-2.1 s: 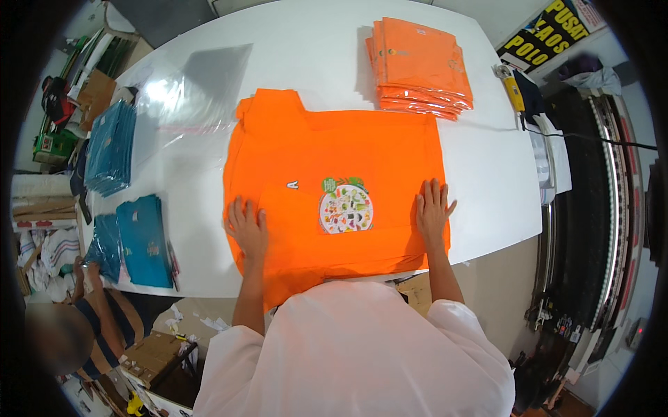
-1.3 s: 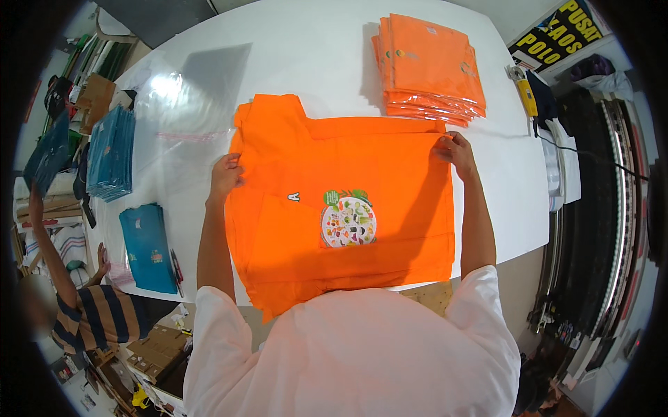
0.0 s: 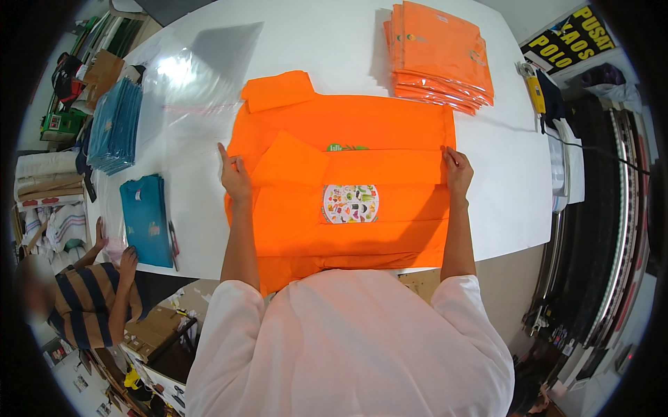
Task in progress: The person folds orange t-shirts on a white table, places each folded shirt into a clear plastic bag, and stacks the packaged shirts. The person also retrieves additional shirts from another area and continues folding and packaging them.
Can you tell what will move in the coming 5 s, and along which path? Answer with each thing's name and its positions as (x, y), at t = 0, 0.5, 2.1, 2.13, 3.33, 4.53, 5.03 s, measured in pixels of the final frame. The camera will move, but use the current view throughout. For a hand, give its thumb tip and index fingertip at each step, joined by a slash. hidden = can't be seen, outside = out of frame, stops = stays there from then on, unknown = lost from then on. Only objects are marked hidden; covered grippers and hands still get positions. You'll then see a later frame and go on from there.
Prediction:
left hand: (240, 156)/(220, 143) (274, 158)/(265, 139) (274, 224)/(270, 215) (272, 220)/(269, 212) (340, 229)/(338, 219) (396, 249)/(398, 224) (448, 235)/(445, 214)
right hand: (448, 154)/(448, 148) (381, 158)/(382, 147) (329, 223)/(327, 212) (329, 223)/(327, 213) (444, 223)/(446, 214) (447, 239)/(445, 243) (467, 200)/(458, 203)

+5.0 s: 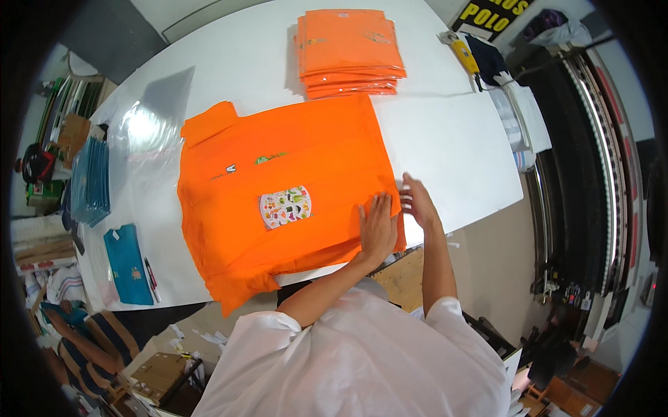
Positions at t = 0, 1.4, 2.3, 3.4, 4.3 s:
orange printed t-shirt: (290, 208) (229, 227) (239, 221) (249, 216) (215, 250)
left hand: (395, 216)/(387, 196) (216, 262)/(221, 260) (295, 258)/(301, 250) (203, 269)/(190, 260) (221, 263)/(212, 257)
right hand: (405, 175)/(403, 183) (202, 178)/(204, 174) (259, 163)/(260, 158) (288, 201)/(292, 184) (194, 224)/(187, 216)

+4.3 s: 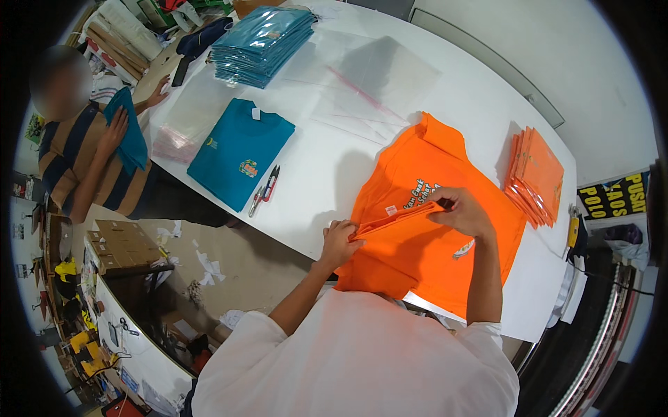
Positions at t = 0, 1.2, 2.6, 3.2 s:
orange printed t-shirt: (395, 238) (334, 159) (345, 162) (345, 162)
orange printed t-shirt: (438, 191) (438, 191) (541, 285) (543, 285)
left hand: (363, 244)/(355, 230) (278, 167)/(280, 158) (341, 235)/(329, 222) (354, 249)/(350, 239)
right hand: (432, 217)/(430, 205) (359, 224)/(355, 219) (472, 318)/(469, 321) (472, 318)/(464, 323)

